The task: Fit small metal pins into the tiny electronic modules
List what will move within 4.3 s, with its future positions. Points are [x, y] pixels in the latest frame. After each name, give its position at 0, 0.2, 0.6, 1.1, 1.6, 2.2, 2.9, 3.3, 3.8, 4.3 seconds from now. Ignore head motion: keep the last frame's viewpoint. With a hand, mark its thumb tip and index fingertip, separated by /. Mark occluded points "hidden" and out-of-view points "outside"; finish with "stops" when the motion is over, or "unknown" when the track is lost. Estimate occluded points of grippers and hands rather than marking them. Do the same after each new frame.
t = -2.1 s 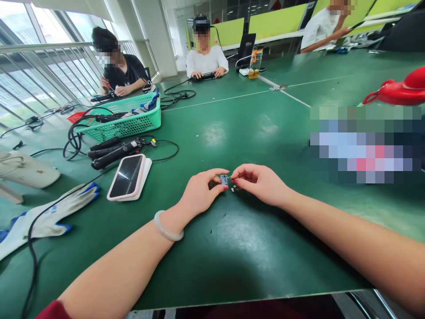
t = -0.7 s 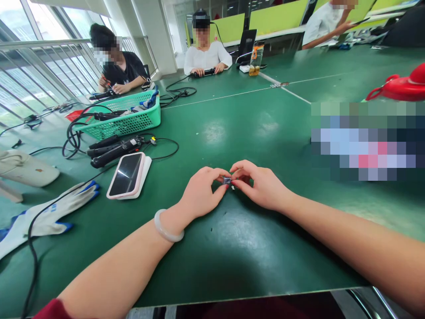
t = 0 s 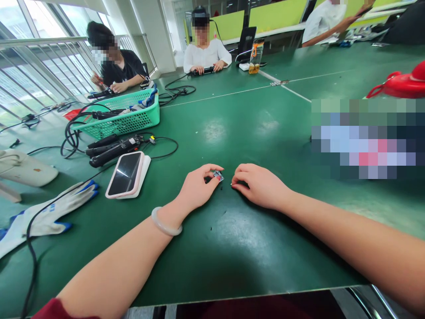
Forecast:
tiny electronic module: [218, 175] [220, 178] [224, 179] [220, 177] [215, 173] [227, 185] [225, 179] [227, 186] stops
small metal pin: hidden hidden hidden [235, 208] hidden hidden [235, 183] hidden hidden hidden
left hand: [220, 177]/[223, 171] [222, 179]/[222, 174] [227, 182]/[227, 175] [222, 182]/[221, 175] [217, 178]/[216, 171] [232, 194]/[229, 184] [228, 187]/[224, 178] [233, 193]/[229, 185] stops
right hand: [234, 184]/[235, 188] [238, 180]/[238, 185] [233, 179]/[233, 183] [233, 203]/[231, 203] [236, 201]/[237, 206] [232, 183]/[231, 187] [241, 184]/[243, 189] [235, 182]/[233, 186] [234, 184]/[233, 186] [232, 185]/[232, 188]

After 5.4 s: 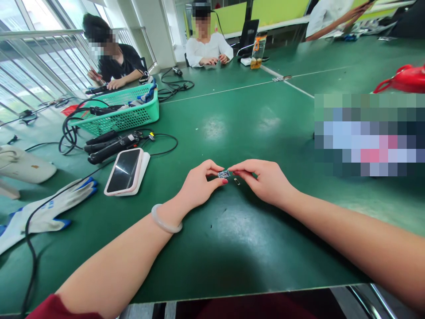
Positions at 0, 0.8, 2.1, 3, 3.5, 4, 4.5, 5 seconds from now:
tiny electronic module: [224, 175] [224, 173] [229, 180] [227, 175] [202, 161] hidden hidden hidden
tiny electronic module: hidden hidden hidden hidden hidden hidden [165, 157] [222, 170]
left hand: [227, 180]/[222, 173] [231, 178]/[224, 172] [232, 189]/[226, 180] [232, 177]/[232, 171] [203, 164]/[209, 158] [168, 165]/[172, 159] [171, 155]/[171, 150] [228, 173]/[231, 164]
right hand: [238, 170]/[228, 171] [236, 176]/[228, 174] [238, 173]/[237, 179] [228, 180]/[232, 178] [240, 165]/[244, 168] [250, 157]/[253, 166] [246, 161]/[250, 170] [231, 187]/[225, 176]

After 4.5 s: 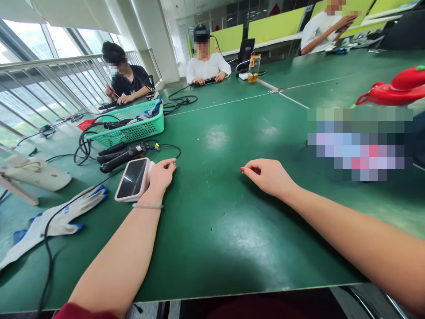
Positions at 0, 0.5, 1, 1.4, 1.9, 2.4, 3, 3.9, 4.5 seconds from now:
tiny electronic module: [169, 166] [220, 177] [218, 177] [225, 182] [227, 183] [217, 178] [220, 180] [220, 181] [222, 185]
small metal pin: hidden [229, 190] [229, 190] [229, 190] [229, 191] [229, 192] [230, 193] [236, 195] [236, 195]
left hand: [175, 164]/[175, 160] [226, 180]/[229, 172] [219, 179]/[223, 172] [225, 188]/[231, 175] [226, 190]/[232, 177] [221, 183]/[221, 174] [222, 184]/[225, 175] [223, 184]/[225, 177] [224, 190]/[223, 182]
right hand: [243, 169]/[247, 178] [229, 193]/[224, 183] [230, 191]/[232, 191] [231, 181]/[232, 186] [229, 184]/[233, 188] [233, 188]/[234, 191] [233, 188]/[234, 193] [237, 186]/[238, 191] [242, 193]/[240, 199]

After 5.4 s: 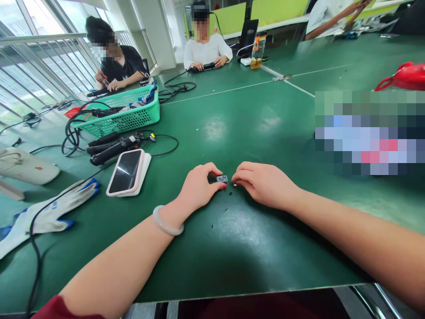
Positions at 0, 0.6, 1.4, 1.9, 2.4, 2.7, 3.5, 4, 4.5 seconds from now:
left hand: [226, 185]/[221, 177] [222, 181]/[217, 176] [235, 186]/[223, 177] [234, 181]/[222, 174] [235, 186]/[224, 177] [227, 180]/[218, 173] [223, 181]/[216, 174] [234, 191]/[224, 182] [234, 192]/[225, 183]
right hand: [238, 180]/[233, 183] [231, 191]/[230, 194] [233, 175]/[234, 177] [238, 175]/[233, 177] [236, 180]/[228, 180] [233, 183]/[231, 182] [230, 182]/[231, 186] [230, 180]/[230, 185] [233, 179]/[234, 181]

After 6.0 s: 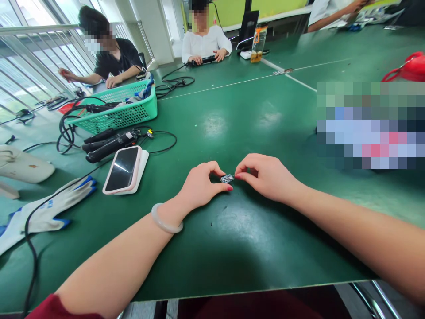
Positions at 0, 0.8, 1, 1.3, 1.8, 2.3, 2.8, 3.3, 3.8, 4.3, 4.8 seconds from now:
tiny electronic module: hidden hidden hidden hidden hidden hidden [213, 165] [218, 171] [224, 172] [228, 175] [229, 175]
left hand: [233, 188]/[222, 180] [232, 181]/[229, 173] [232, 180]/[234, 172] [211, 170]/[217, 163] [168, 163]/[170, 161] [173, 155]/[177, 152] [218, 164]/[224, 162] [219, 170]/[225, 170] [224, 178]/[229, 168] [231, 182]/[234, 165] [229, 181]/[234, 164]
right hand: [238, 174]/[238, 179] [230, 181]/[232, 178] [226, 185]/[234, 182] [233, 174]/[241, 177] [243, 162]/[248, 171] [240, 168]/[244, 176] [232, 182]/[226, 174] [232, 182]/[231, 184] [232, 179]/[233, 180] [232, 175]/[233, 178] [233, 174]/[232, 177]

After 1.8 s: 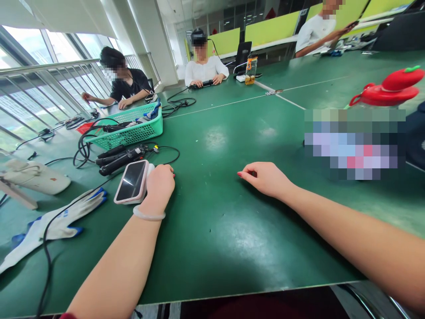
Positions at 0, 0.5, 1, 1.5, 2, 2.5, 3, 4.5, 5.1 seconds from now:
tiny electronic module: hidden hidden [212, 175] [216, 181] [221, 182] [225, 184] [226, 184] [221, 183] [222, 186]
left hand: [173, 174]/[174, 172] [177, 167]/[180, 165] [216, 174]/[221, 173] [217, 180]/[223, 180] [222, 187]/[226, 178] [228, 191]/[230, 176] [225, 189]/[230, 174] [222, 187]/[227, 179] [224, 190]/[223, 182]
right hand: [239, 172]/[244, 181] [236, 178]/[240, 185] [230, 191]/[224, 184] [229, 190]/[228, 192] [229, 188]/[230, 189] [228, 184]/[230, 187] [229, 183]/[228, 186] [232, 186]/[231, 188] [235, 183]/[235, 188]

